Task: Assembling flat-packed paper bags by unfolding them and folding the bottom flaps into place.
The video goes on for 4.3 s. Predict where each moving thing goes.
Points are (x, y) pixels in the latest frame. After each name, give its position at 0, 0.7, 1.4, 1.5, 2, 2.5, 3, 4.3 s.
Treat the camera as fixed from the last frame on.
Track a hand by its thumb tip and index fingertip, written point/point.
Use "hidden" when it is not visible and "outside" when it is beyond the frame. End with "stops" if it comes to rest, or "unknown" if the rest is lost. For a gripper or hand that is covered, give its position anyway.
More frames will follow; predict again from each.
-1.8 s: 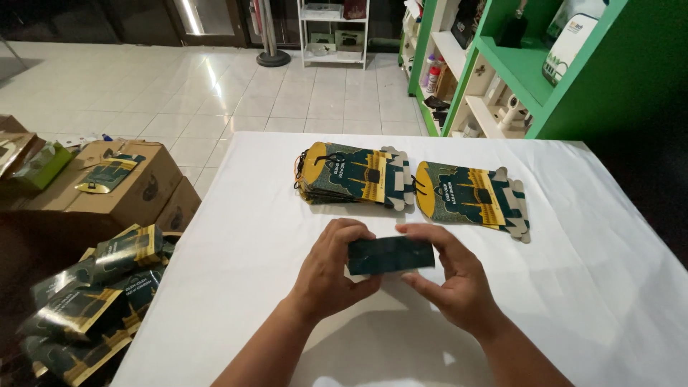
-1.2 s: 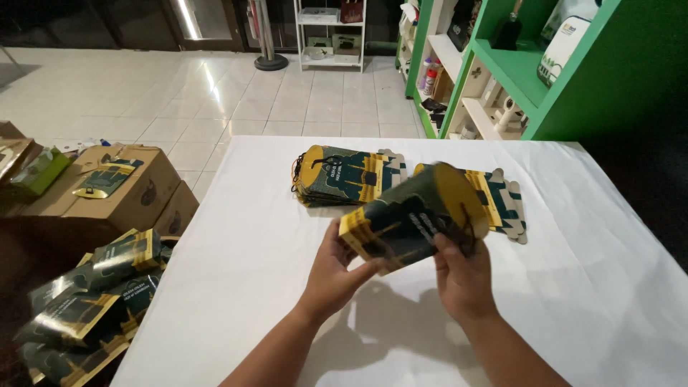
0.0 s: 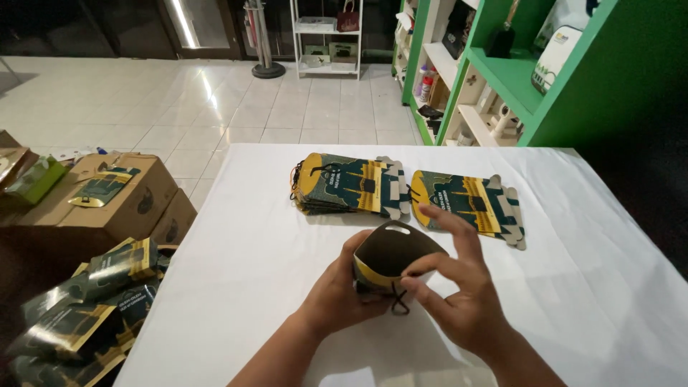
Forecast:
left hand: (392, 302)/(375, 234) (392, 302)/(369, 229) (383, 271)/(383, 243) (381, 270)/(382, 244) (376, 267)/(386, 256) (376, 267)/(370, 254) (376, 267)/(370, 252) (391, 297)/(388, 254)
right hand: (406, 280)/(407, 280) (443, 260)/(463, 217) (417, 274)/(424, 241) (416, 273)/(423, 238) (414, 274)/(418, 243) (424, 268)/(427, 243) (426, 268)/(427, 242) (410, 291)/(411, 239)

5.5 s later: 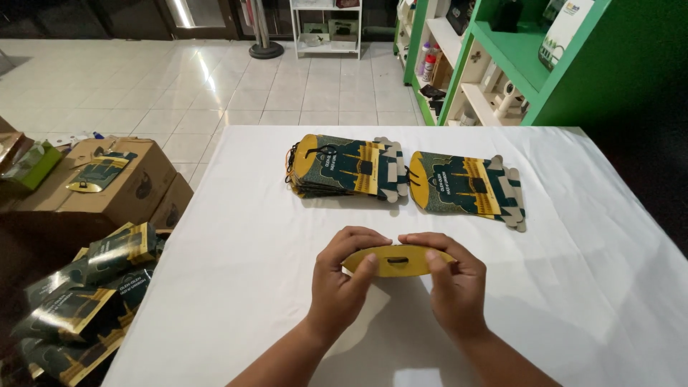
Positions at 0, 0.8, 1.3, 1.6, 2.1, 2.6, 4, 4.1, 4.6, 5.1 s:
green and gold paper gift bag: (398, 261) (400, 265) (397, 263) (386, 259) (388, 257) (391, 247) (396, 233) (393, 231) (380, 244) (383, 238)
left hand: (373, 253)/(389, 244) (402, 296)/(387, 236) (391, 279)/(386, 254) (394, 278)/(390, 254) (399, 286)/(400, 262) (386, 262)/(366, 226) (381, 246)/(350, 221) (372, 238)/(350, 224) (375, 245)/(380, 234) (366, 274)/(356, 233)
right hand: (432, 252)/(407, 240) (430, 246)/(404, 241) (410, 265)/(409, 251) (403, 270)/(404, 261) (404, 275)/(401, 257) (417, 291)/(456, 235) (417, 237)/(418, 217) (420, 238)/(417, 216) (407, 245)/(425, 205) (410, 238)/(406, 224)

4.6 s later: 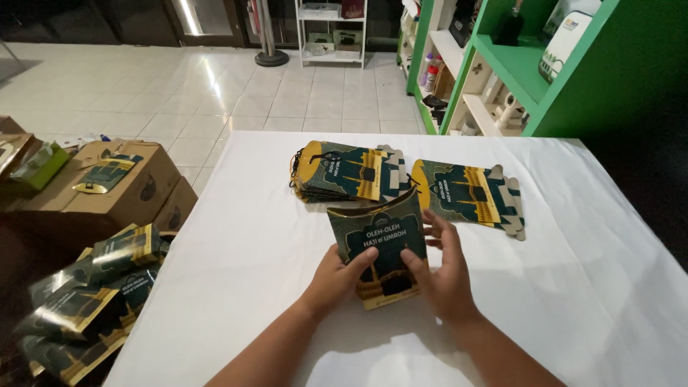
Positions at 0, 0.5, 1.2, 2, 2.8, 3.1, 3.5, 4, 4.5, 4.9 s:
green and gold paper gift bag: (381, 249) (381, 246) (48, 219) (104, 273) stops
green and gold paper gift bag: (349, 168) (349, 168) (349, 168) (349, 168) (358, 165) (422, 130) (389, 234) (398, 236) (417, 219) (417, 220)
left hand: (376, 250)/(380, 240) (367, 279)/(357, 239) (23, 235)/(6, 245) (377, 251)/(376, 240) (411, 260)/(413, 243) (341, 202)/(342, 204) (379, 219)/(378, 216) (329, 196)/(346, 206) (382, 224)/(383, 209) (386, 224)/(380, 211)
right hand: (407, 251)/(426, 212) (411, 245)/(406, 230) (404, 255)/(394, 267) (403, 216)/(408, 216) (394, 171)/(391, 167) (439, 165)/(448, 159) (409, 219)/(414, 223) (420, 240)/(413, 227) (417, 229)/(415, 222) (415, 232)/(416, 216)

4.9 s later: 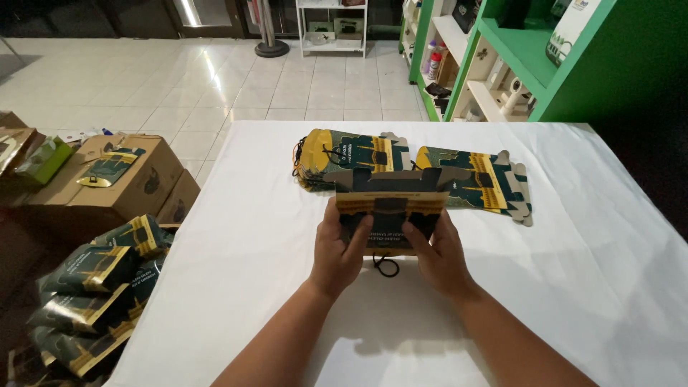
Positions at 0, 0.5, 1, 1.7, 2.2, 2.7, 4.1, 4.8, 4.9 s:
green and gold paper gift bag: (391, 212) (397, 211) (395, 207) (405, 214) (402, 226) (406, 236) stops
left hand: (371, 216)/(365, 202) (401, 269)/(370, 180) (413, 275)/(368, 182) (411, 257)/(365, 183) (389, 240)/(380, 206) (367, 228)/(365, 219) (401, 254)/(392, 223) (387, 255)/(387, 243) (390, 253)/(387, 245)
right hand: (403, 224)/(404, 207) (406, 243)/(410, 197) (409, 247)/(406, 188) (408, 236)/(413, 206) (397, 238)/(410, 208) (424, 233)/(421, 219) (406, 264)/(425, 234) (407, 253)/(408, 243) (412, 247)/(412, 244)

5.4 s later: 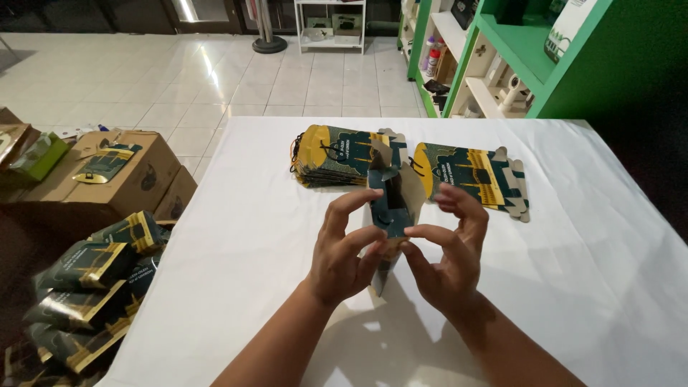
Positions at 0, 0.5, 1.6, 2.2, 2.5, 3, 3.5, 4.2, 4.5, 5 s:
green and gold paper gift bag: (390, 220) (381, 225) (398, 218) (402, 219) (396, 217) (396, 214) (400, 208) (400, 216) (405, 225) (400, 226)
left hand: (389, 244)/(386, 238) (348, 222)/(344, 172) (405, 255)/(413, 232) (405, 256)/(410, 239) (405, 257)/(395, 242) (411, 258)/(400, 243) (388, 239)/(374, 220) (377, 239)/(375, 216) (383, 242)/(393, 228) (399, 248)/(382, 220)
right hand: (403, 239)/(409, 236) (379, 272)/(422, 249) (400, 262)/(414, 233) (410, 248)/(432, 225) (410, 244)/(409, 237) (411, 246)/(402, 237) (414, 277)/(403, 226) (428, 224)/(427, 222) (399, 243)/(406, 228) (405, 224)/(408, 226)

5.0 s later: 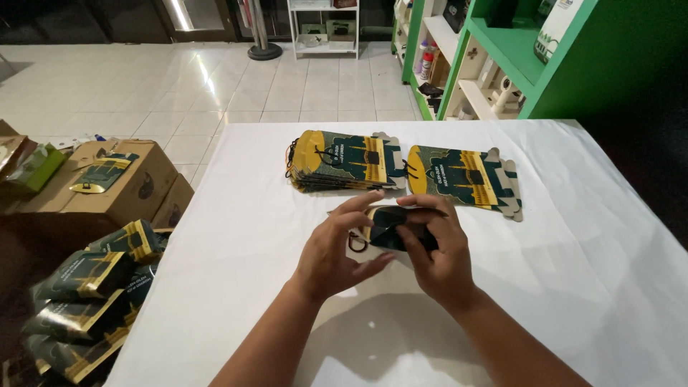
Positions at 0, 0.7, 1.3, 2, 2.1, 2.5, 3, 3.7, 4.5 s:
green and gold paper gift bag: (393, 228) (397, 225) (396, 226) (393, 219) (392, 220) (382, 219) (383, 220) (384, 218) (385, 201)
left hand: (393, 250)/(375, 222) (392, 246)/(373, 223) (391, 248)/(377, 226) (385, 243)/(383, 202) (389, 241)/(391, 211) (401, 238)/(399, 226) (388, 231)/(385, 229) (389, 238)/(389, 225) (375, 225)/(366, 196)
right hand: (398, 226)/(402, 228) (401, 233)/(405, 232) (402, 234)/(407, 238) (429, 251)/(395, 196) (410, 256)/(392, 202) (451, 294)/(393, 198) (395, 240)/(394, 207) (397, 233)/(394, 210) (414, 220)/(413, 198)

